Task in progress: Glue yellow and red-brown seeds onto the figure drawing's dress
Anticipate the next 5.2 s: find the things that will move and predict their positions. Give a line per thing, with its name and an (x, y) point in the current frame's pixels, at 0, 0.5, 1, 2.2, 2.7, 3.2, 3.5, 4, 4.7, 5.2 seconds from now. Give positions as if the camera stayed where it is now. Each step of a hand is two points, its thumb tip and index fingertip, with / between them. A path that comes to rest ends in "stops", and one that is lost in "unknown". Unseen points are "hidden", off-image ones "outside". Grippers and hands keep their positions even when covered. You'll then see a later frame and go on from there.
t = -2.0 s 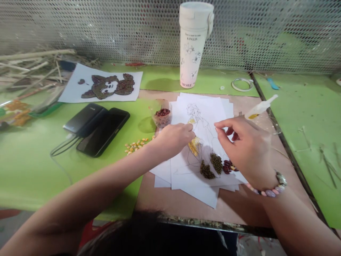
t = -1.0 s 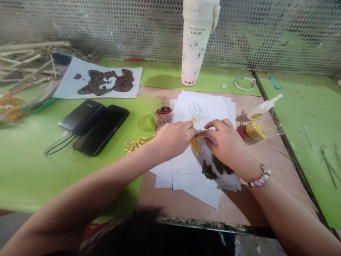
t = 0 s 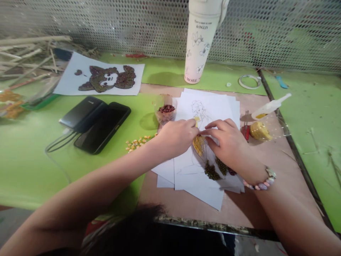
left hand: (190, 134)/(192, 135) (167, 119)/(180, 118) (159, 128)/(168, 127) (168, 127)/(158, 102) (151, 124)/(145, 102) (148, 119)/(146, 106) (148, 119)/(145, 105) (149, 119)/(145, 105) (149, 118)/(146, 105) (153, 124)/(160, 123)

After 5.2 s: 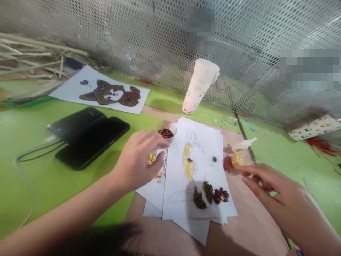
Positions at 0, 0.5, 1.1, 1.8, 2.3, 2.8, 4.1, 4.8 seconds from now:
clear plastic cup of red-brown seeds: (166, 132) (166, 132) (166, 132) (166, 132) (164, 135) (167, 129) (181, 149) (182, 151)
left hand: (160, 150)/(166, 149) (159, 147)/(150, 126) (148, 145)/(147, 126) (155, 149)/(150, 128) (167, 154)/(162, 132) (180, 147)/(170, 130) (191, 175)/(181, 142) (193, 180)/(182, 144)
right hand: (245, 179)/(238, 174) (224, 179)/(215, 175) (199, 165)/(192, 165) (223, 168)/(220, 165) (240, 175)/(233, 166) (302, 173)/(295, 163) (241, 170)/(246, 160) (247, 174)/(255, 159)

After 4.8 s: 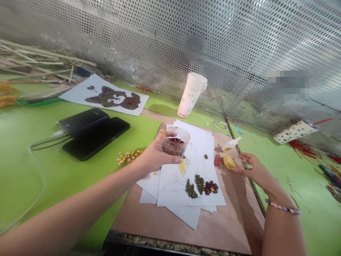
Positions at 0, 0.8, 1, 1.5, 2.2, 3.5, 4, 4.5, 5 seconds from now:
clear plastic cup of red-brown seeds: (175, 143) (174, 140) (171, 138) (169, 137) (168, 137) (171, 139) stops
white glue bottle with yellow label: (231, 144) (243, 134) (244, 147) (206, 156) (205, 161) (201, 167) stops
left hand: (182, 161)/(175, 137) (179, 158)/(174, 134) (179, 154)/(171, 133) unknown
right hand: (232, 166)/(240, 155) (238, 131)/(238, 133) (244, 139)/(235, 143) (209, 157)/(208, 150) (197, 162)/(197, 156) (190, 166)/(193, 163) stops

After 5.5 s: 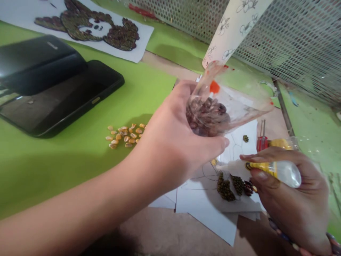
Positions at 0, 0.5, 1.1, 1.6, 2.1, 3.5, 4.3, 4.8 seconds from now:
white glue bottle with yellow label: (264, 170) (266, 170) (279, 161) (269, 163) hidden (266, 167) (261, 169) (260, 175)
right hand: (246, 167)/(254, 164) (250, 167)/(258, 165) (256, 166)/(261, 155) (250, 163)/(244, 156) unknown

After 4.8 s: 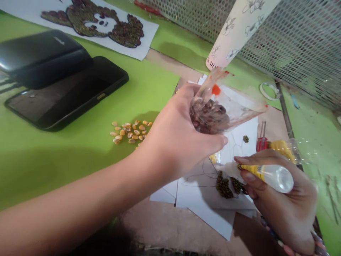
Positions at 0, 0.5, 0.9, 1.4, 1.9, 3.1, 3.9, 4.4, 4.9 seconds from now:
clear plastic cup of red-brown seeds: (216, 110) (217, 108) (217, 107) (218, 105) (216, 96) (239, 100) (234, 90) (231, 92) (225, 92)
white glue bottle with yellow label: (258, 174) (300, 179) (285, 178) (284, 170) (302, 164) hidden hidden hidden hidden
left hand: (224, 137)/(216, 99) (230, 138)/(215, 100) (235, 139)/(219, 100) (240, 139)/(221, 97) (238, 131)/(214, 87) (282, 168)/(231, 93) (264, 140)/(230, 84) (264, 142)/(228, 85) (246, 136)/(222, 88)
right hand: (237, 168)/(239, 163) (268, 166)/(268, 165) (256, 169)/(259, 166) (260, 166)/(270, 159) (290, 162)/(300, 156) unknown

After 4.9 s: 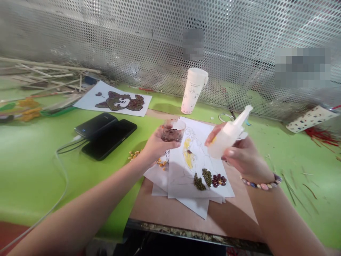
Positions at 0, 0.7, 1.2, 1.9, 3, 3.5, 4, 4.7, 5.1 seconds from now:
clear plastic cup of red-brown seeds: (173, 132) (179, 138) (183, 143) (191, 154) (168, 127) hidden hidden (175, 133) (175, 134)
white glue bottle with yellow label: (228, 135) (214, 123) (211, 126) stops
left hand: (181, 144)/(174, 130) (186, 153)/(179, 133) (190, 163)/(185, 135) (195, 169)/(194, 145) (179, 138)/(170, 123) unknown
right hand: (219, 147)/(211, 133) (207, 124)/(211, 123) (201, 156)/(201, 138) (198, 163)/(196, 143) (272, 132)/(275, 129) (240, 155)/(246, 142) (238, 158)/(243, 140) (237, 152)/(244, 136) (235, 153)/(242, 137)

